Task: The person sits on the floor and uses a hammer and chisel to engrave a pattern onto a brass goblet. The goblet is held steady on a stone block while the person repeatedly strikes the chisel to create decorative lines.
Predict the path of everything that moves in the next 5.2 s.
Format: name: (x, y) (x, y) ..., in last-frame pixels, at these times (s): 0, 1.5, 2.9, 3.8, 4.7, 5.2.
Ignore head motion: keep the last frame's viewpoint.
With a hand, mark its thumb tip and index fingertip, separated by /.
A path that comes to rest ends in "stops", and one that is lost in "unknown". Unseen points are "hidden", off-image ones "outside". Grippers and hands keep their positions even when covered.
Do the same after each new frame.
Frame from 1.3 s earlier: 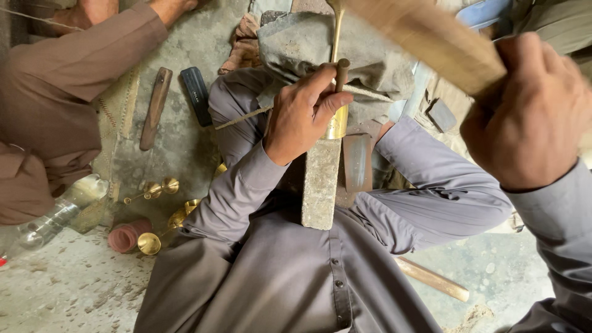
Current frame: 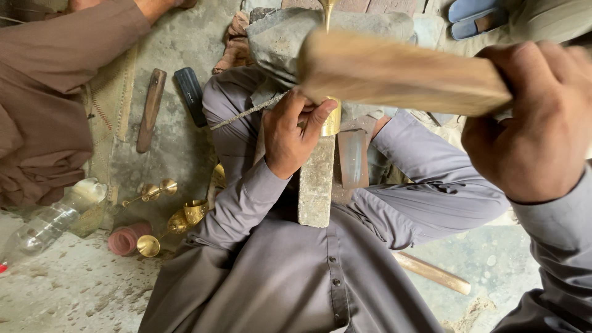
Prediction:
wooden mallet stick: (430, 79) (449, 87) (458, 94) (460, 97) (509, 110) (433, 71)
small metal chisel: (313, 105) (348, 91) (363, 91) (369, 93) (344, 100) (344, 99)
left hand: (333, 105)/(320, 100) (358, 105)/(347, 83) (364, 112)/(351, 94) (371, 112)/(361, 90) (354, 114)/(349, 83) (352, 115)/(342, 96)
right hand: (500, 106)/(493, 79) (511, 119)/(509, 98) (500, 124)/(496, 114) (476, 129)/(475, 108) (454, 158)/(500, 113) (460, 110)/(470, 95)

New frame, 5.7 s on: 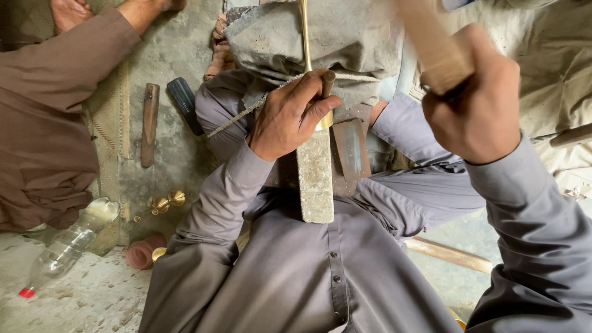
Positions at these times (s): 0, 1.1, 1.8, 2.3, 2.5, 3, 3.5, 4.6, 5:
wooden mallet stick: (437, 48) (391, 55) (405, 76) (496, 47) (453, 41) (476, 82) (466, 151) (398, 116) (411, 114)
small metal chisel: (327, 88) (325, 87) (324, 80) (323, 75) (324, 74) (263, 77) (242, 126) (287, 137) (302, 140)
left hand: (336, 103)/(324, 87) (336, 99)/(327, 79) (331, 92)/(322, 84) (335, 90)/(329, 66) (335, 89)/(330, 68) (277, 79)/(270, 75) (253, 126)/(246, 118) (316, 126)/(298, 114) (318, 127)/(308, 118)
right hand: (446, 84)/(449, 69) (455, 72)/(457, 68) (469, 94)/(471, 81) (465, 89)/(493, 49) (458, 84)/(474, 39) (446, 137)/(462, 116) (432, 179)/(454, 172) (473, 104)/(467, 89) (464, 105)/(478, 97)

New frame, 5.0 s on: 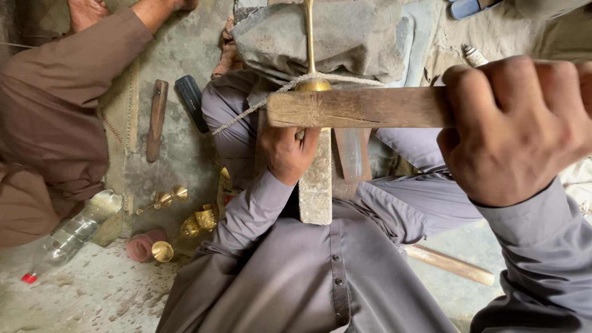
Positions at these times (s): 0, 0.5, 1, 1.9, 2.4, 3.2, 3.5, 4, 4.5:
wooden mallet stick: (402, 107) (401, 129) (418, 135) (513, 75) (359, 24) (346, 28) (374, 44) (420, 69) (528, 88)
small metal chisel: (301, 134) hidden hidden (268, 91) (291, 84) (293, 81) (305, 81) (336, 84) (345, 81)
left hand: (316, 122)/(307, 112) (321, 125)/(320, 115) (327, 132)/(316, 112) (286, 95)/(269, 81) (309, 94)/(296, 87) (310, 91)/(295, 87) (317, 92)/(303, 76) (337, 97)/(335, 69) (342, 104)/(346, 65)
right hand: (455, 99)/(468, 91) (461, 96)/(473, 80) (475, 111)/(476, 95) (465, 128)/(508, 97) (456, 63)/outside (454, 61)/(420, 32) (455, 59)/(437, 40) (477, 110)/(476, 78) (475, 135)/(527, 94)

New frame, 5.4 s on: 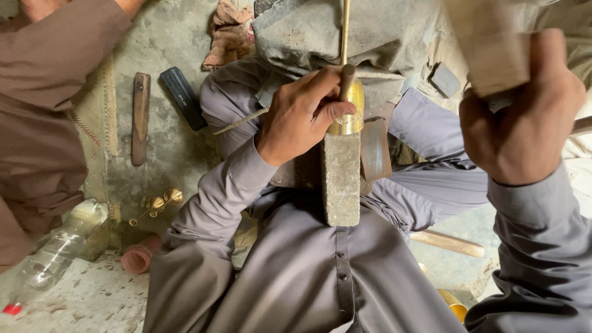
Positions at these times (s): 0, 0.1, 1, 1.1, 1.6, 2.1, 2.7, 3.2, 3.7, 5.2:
wooden mallet stick: (488, 46) (423, 69) (429, 66) (460, 44) (537, 91) (533, 125) (419, 187) (485, 158) (537, 120) (478, 100)
small metal chisel: (345, 87) (335, 95) (342, 94) (346, 83) (386, 81) (408, 110) (405, 163) (395, 97) (391, 102) (392, 98)
left hand: (354, 110)/(345, 82) (347, 105)/(333, 90) (357, 102)/(337, 93) (361, 101)/(343, 83) (379, 107)/(384, 71) (385, 112)/(413, 102) (390, 142)/(406, 149) (382, 120)/(406, 77) (377, 121)/(399, 88) (372, 114)/(400, 86)
right hand: (496, 87)/(500, 72) (500, 89)/(497, 72) (518, 89)/(514, 57) (524, 97)/(519, 74) (507, 138)/(522, 113) (464, 175)/(490, 158) (421, 189)/(441, 184) (447, 179)/(468, 176) (501, 171)/(508, 157) (493, 138)/(508, 122)

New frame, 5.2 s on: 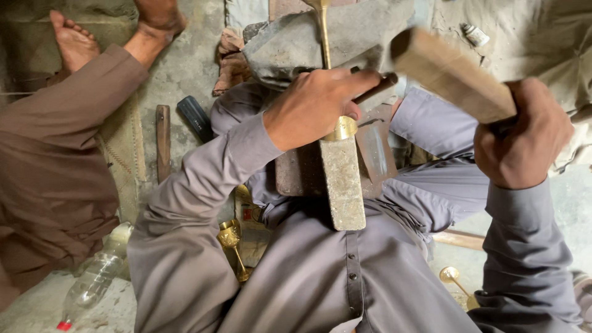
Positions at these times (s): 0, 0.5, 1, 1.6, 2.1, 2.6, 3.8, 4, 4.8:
wooden mallet stick: (464, 81) (445, 60) (542, 80) (432, 52) (441, 104) (514, 47) (297, 71) (335, 60) (584, 109)
small metal chisel: (374, 91) (363, 82) (323, 81) (327, 88) (346, 112) (298, 94) (303, 111) (307, 107) (362, 97)
left hand: (358, 109)/(379, 78) (352, 105)/(360, 74) (335, 99)/(323, 82) (340, 108)/(330, 79) (354, 123)/(362, 94) (315, 103)/(303, 92) (315, 112)/(302, 110) (319, 114)/(309, 108) (357, 111)/(367, 77)
right hand: (487, 118)/(498, 99) (493, 93)/(499, 73) (496, 111)/(503, 108) (514, 100)/(505, 82) (489, 122)/(501, 108) (507, 97)/(515, 80) (413, 50)/(357, 22) (439, 58)/(389, 31) (537, 134)/(544, 124)

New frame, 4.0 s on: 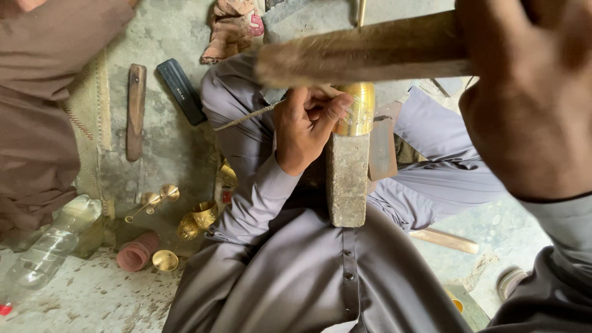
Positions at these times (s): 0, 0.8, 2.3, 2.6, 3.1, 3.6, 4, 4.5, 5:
wooden mallet stick: (398, 51) (576, 137) (428, 6) (366, 8) (353, 0) (385, 16) (393, 14) (464, 13) (572, 42)
small metal chisel: (331, 93) (399, 95) (313, 69) (313, 69) (312, 72) (323, 70) (330, 70) (349, 69) (364, 49)
left hand: (345, 104)/(331, 94) (386, 108)/(415, 75) (340, 76)/(317, 75) (340, 80)/(318, 78) (341, 84)/(317, 86) (347, 85)/(325, 82) (352, 87)/(329, 83) (365, 90)/(348, 67) (371, 80)/(370, 28)
right hand: (515, 73)/(481, 33) (531, 153)/(539, 145) (523, 29)/outside (487, 1)/outside (480, 5)/outside (499, 26)/outside (508, 42)/(484, 4) (533, 56)/(517, 24) (529, 91)/(552, 63)

